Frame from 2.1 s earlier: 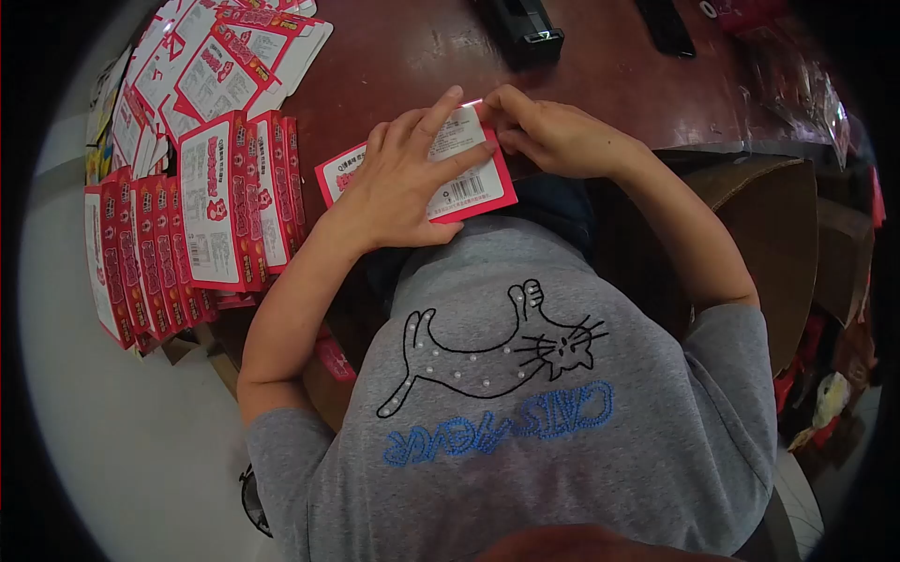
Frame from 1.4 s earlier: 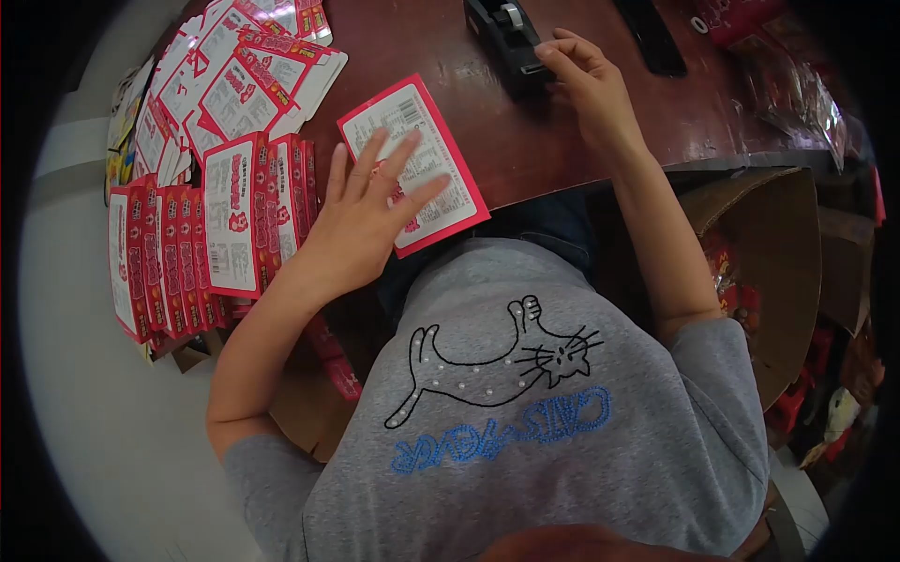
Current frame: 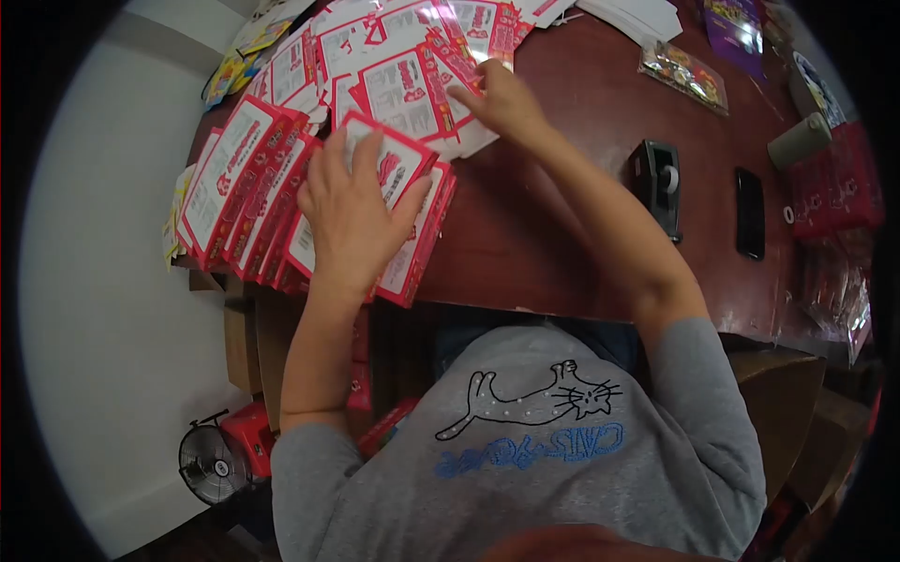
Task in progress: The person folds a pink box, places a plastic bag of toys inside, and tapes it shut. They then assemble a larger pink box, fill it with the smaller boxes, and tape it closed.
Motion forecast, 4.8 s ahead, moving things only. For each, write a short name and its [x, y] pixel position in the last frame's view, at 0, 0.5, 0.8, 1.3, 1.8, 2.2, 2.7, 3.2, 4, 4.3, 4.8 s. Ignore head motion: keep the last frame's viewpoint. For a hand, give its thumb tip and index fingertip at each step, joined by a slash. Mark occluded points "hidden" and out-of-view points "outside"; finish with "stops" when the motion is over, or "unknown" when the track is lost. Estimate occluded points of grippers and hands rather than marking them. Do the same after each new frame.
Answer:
pink and white toy box: [411, 93] [448, 76] [459, 71] [612, 264] [620, 278] [600, 308] [563, 308] [561, 314] [563, 206] [568, 237] [567, 325]
clear plastic bag of toy food: [683, 76] [683, 76] [683, 76] hidden hidden hidden hidden hidden [675, 69] [720, 69] [620, 299]
left hand: [420, 183]/[375, 130] [404, 204]/[376, 155] [465, 219]/[393, 154] [591, 220]/[565, 177] [582, 237]/[558, 211] [558, 285]/[548, 237] [527, 238]/[522, 203] [537, 225]/[529, 215] [545, 227]/[510, 165] [571, 217]/[542, 163] [551, 270]/[518, 230]
right hand: [446, 93]/[479, 70] [458, 80]/[490, 64] [530, 37]/[533, 37] [672, 232]/[674, 225] [627, 268]/[632, 245] [632, 231]/[652, 185] [607, 248]/[600, 220] [589, 234]/[592, 224] [670, 85]/[669, 58] [734, 76]/[736, 60] [652, 268]/[651, 235]

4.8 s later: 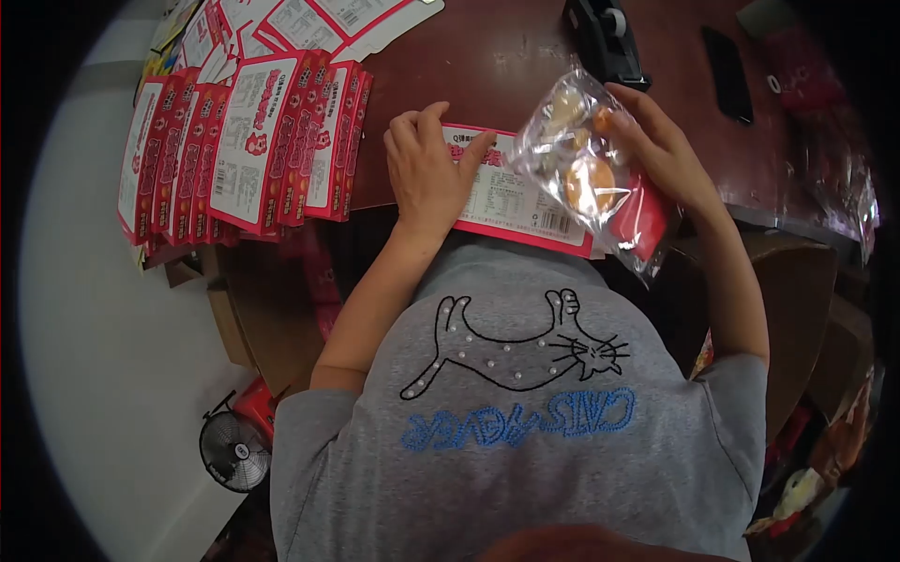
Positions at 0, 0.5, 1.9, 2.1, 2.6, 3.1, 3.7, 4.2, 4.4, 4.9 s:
pink and white toy box: [513, 194] [513, 133] [523, 157] [513, 182] [512, 185] [532, 190] [498, 121] [508, 124] [506, 130] [504, 138]
clear plastic bag of toy food: [591, 171] [680, 151] hidden hidden hidden hidden hidden hidden hidden hidden
black tape dispenser: [607, 39] [607, 39] [607, 39] [607, 39] [607, 39] [607, 39] [622, 5] [619, 41] stops
left hand: [490, 141]/[439, 103] [511, 194]/[550, 100] [495, 158]/[460, 59] [472, 132]/[453, 75] [486, 96]/[464, 87] [510, 125]/[516, 100] [566, 94]/[535, 12] [540, 156]/[564, 80] [534, 161]/[567, 91] [516, 187]/[584, 135]
right hand: [614, 116]/[608, 87] [696, 105]/[689, 87] [569, 133]/[587, 43] [586, 133]/[576, 86] [579, 91]/[575, 83] [620, 107]/[604, 106] [657, 24]/outside [655, 35]/[652, 35] [648, 67]/[644, 66] [592, 134]/[577, 109]

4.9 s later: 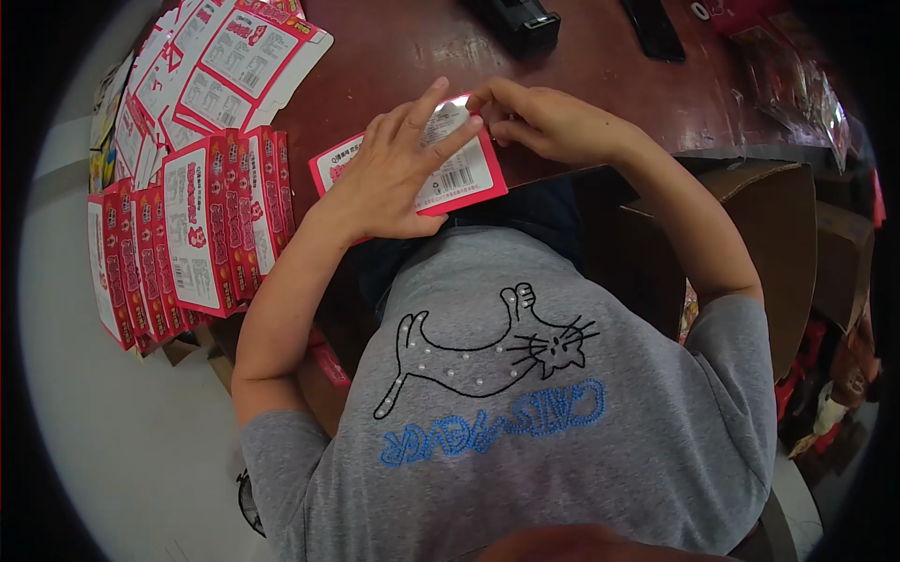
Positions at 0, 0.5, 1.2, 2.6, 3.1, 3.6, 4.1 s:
pink and white toy box: [411, 162] [377, 142] [429, 147] [426, 146] [343, 105] hidden hidden
left hand: [438, 205]/[487, 134] [425, 121]/[344, 60] [474, 207]/[509, 142] [488, 190]/[509, 124] [408, 126]/[371, 38] [237, 133]/[185, 92] [302, 45]/[262, 24]
right hand: [499, 127]/[478, 105] [547, 18]/[558, 3] [570, 59]/[571, 59] [521, 122]/[522, 105] [646, 78]/[666, 71] [694, 221]/[711, 228] [646, 198]/[655, 196]

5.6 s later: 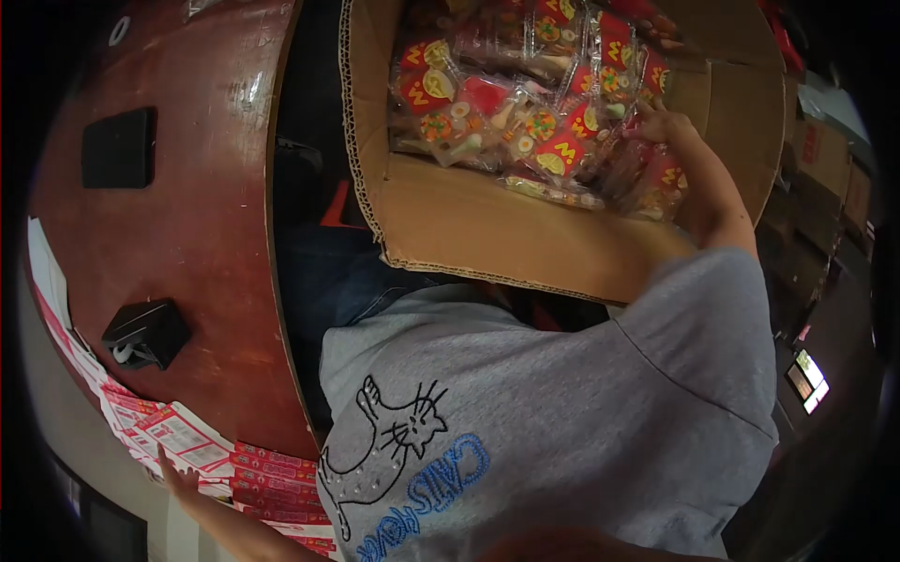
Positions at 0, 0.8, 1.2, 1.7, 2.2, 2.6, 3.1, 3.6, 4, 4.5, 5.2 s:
pink and white toy box: hidden hidden hidden hidden hidden outside outside outside [302, 526] [298, 558] [277, 516]
pink and white toy box: [183, 438] [183, 438] [183, 438] [183, 438] [183, 438] [177, 421] [151, 503] [159, 467] outside outside [254, 497]
bunch of clear toy bags: [650, 176] [661, 154] [660, 151] [662, 154] [666, 132] [676, 60] [37, 277] [66, 321] [80, 332] stops
left hand: [160, 444]/[161, 452] [140, 436]/[116, 428] [165, 454]/[136, 445] [173, 476]/[166, 471] [153, 444]/[155, 448] [151, 402]/[159, 419] [149, 506]/[148, 504] [153, 472]/[144, 463] outside outside [256, 535]/[228, 506]
right hand: [628, 137]/[636, 97] [609, 192]/[588, 147] [620, 188]/[607, 168] [632, 188]/[623, 164] [630, 188]/[611, 154] [752, 332]/[789, 171] unknown

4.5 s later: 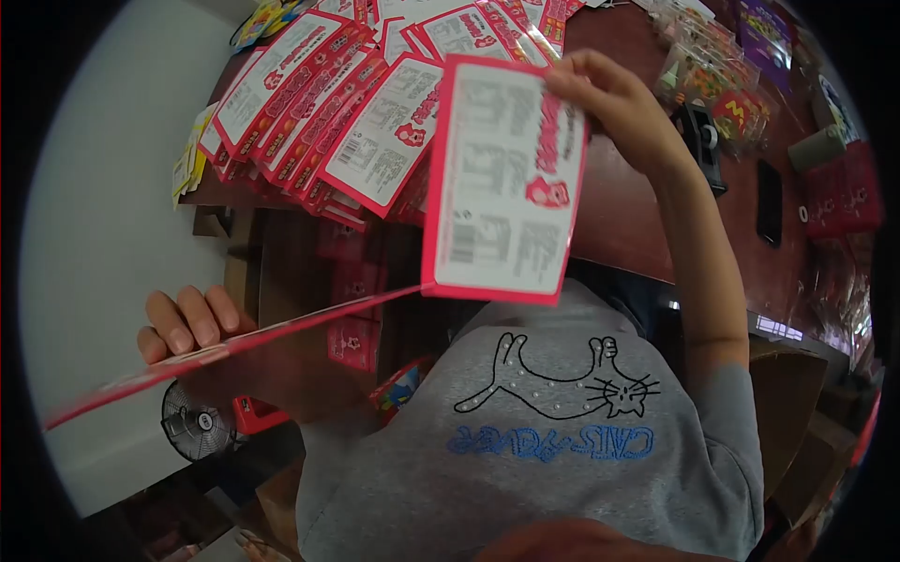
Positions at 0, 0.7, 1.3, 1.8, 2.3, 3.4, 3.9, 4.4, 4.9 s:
pink and white toy box: [506, 180] [395, 126] stops
pink and white toy box: [232, 348] [621, 193] [622, 226] [608, 235] [614, 244] [623, 220] [627, 155] [633, 164] [633, 164]
left hand: [162, 351]/[153, 330] [628, 171]/[632, 147] [602, 235]/[604, 223] [588, 182]/[593, 168] [602, 154]/[594, 151] [601, 144]/[592, 133] [623, 213]/[645, 166] [618, 216]/[646, 167] unknown
right hand: [546, 82]/[547, 85] [667, 199]/[669, 184] [667, 179]/[684, 146] [654, 209]/[641, 179] [649, 184]/[645, 173] [693, 186]/[692, 138] [736, 133]/[751, 100] [871, 357]/[871, 363] unknown

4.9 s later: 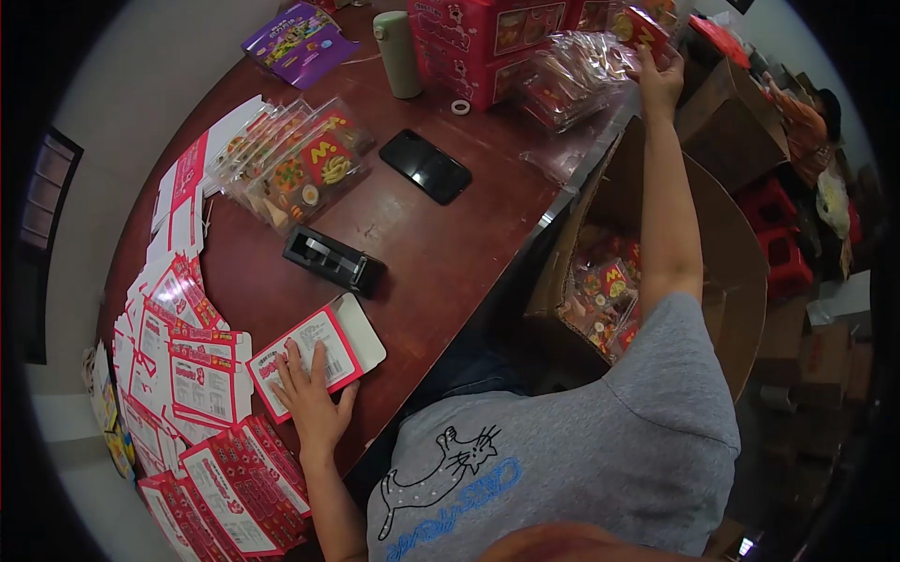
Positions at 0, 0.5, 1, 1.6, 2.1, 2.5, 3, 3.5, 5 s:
pink and white toy box: [309, 362] [309, 362] [309, 362] [309, 362] [309, 362] [309, 362] [312, 373] [313, 402] [348, 439]
clear plastic bag of toy food: [644, 28] [648, 35] [614, 47] [590, 41] [524, 122] [515, 136] [523, 122] stops
clear plastic bag of toy food: [309, 169] [309, 169] [309, 169] [309, 169] [309, 169] [309, 169] [305, 176] [302, 245] hidden
right hand: [641, 46]/[659, 46] [648, 42]/[658, 46] [623, 44]/[658, 57] [609, 48]/[615, 48] [535, 137]/[576, 107] [535, 142]/[585, 114] [317, 175]/[288, 154] [312, 266]/[276, 283] [344, 382]/[319, 364]

